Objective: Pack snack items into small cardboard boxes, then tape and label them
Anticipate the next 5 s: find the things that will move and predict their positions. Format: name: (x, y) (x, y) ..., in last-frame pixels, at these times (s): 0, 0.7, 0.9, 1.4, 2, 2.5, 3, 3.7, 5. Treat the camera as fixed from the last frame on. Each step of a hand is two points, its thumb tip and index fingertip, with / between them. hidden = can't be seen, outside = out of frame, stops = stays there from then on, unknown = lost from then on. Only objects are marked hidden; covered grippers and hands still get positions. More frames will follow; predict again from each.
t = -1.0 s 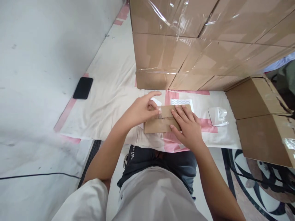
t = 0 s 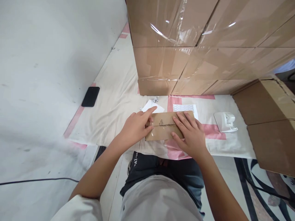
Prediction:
small taped cardboard box: (169, 126) (167, 126) (166, 126) (165, 125) (178, 134) (178, 134) (178, 134) (173, 132) (175, 134)
white label sheet: (185, 109) (185, 109) (185, 109) (184, 112) (217, 125) (219, 137) (212, 114) (208, 115) (208, 115)
small label sticker: hidden hidden hidden hidden hidden hidden (220, 143) (200, 137) hidden
left hand: (151, 126)/(156, 109) (156, 134)/(148, 112) (155, 129)/(148, 115) (154, 123)/(147, 118) (246, 151)/(240, 137) (248, 155)/(254, 154) (222, 146)/(217, 143) (164, 140)/(171, 121) (159, 136)/(173, 125)
right hand: (173, 131)/(172, 118) (171, 130)/(171, 119) (181, 129)/(178, 120) (191, 115)/(194, 112) (250, 148)/(232, 149) (264, 169)/(250, 175) (241, 134)/(231, 128) (202, 138)/(195, 137) (182, 148)/(192, 122)

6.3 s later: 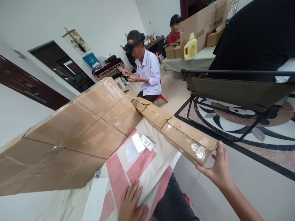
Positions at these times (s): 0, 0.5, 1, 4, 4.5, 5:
small taped cardboard box: (190, 141) (177, 131) (179, 129) stops
left hand: (138, 203)/(143, 189) (138, 205)/(144, 189) (144, 207)/(144, 187) unknown
right hand: (194, 161)/(220, 141) (175, 150)/(200, 130) unknown

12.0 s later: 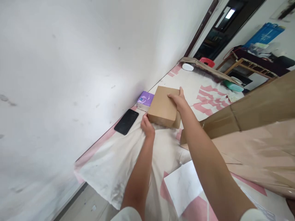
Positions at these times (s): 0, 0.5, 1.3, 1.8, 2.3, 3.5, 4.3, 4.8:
small cardboard box with flaps: (165, 107) outside outside hidden hidden outside hidden outside
purple soft packet: (146, 101) (146, 105) outside hidden hidden outside outside outside
left hand: (144, 117)/(148, 112) (155, 114)/(142, 105) unknown
right hand: (168, 95)/(181, 87) outside outside unknown

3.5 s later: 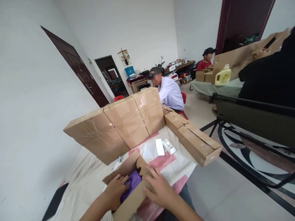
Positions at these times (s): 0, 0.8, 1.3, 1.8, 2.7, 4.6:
small cardboard box with flaps: (129, 186) (122, 208) (130, 210) (126, 206) (124, 191) (125, 185)
purple soft packet: (131, 184) (126, 212) (129, 204) (127, 201) hidden hidden
right hand: (146, 192)/(142, 181) (146, 201)/(139, 175) (152, 202)/(148, 183) (147, 204)/(145, 195) (172, 146)/(171, 146) (172, 150)/(176, 153)

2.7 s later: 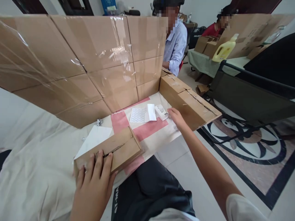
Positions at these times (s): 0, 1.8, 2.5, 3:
small cardboard box with flaps: (110, 156) (112, 149) (112, 148) (111, 146)
left hand: (113, 172)/(111, 154) (114, 160)/(114, 145) (115, 160)/(115, 146) (116, 159)/(116, 144)
right hand: (168, 112)/(167, 112) (166, 116)/(170, 119) (166, 115)/(167, 119) (165, 118)/(169, 120)

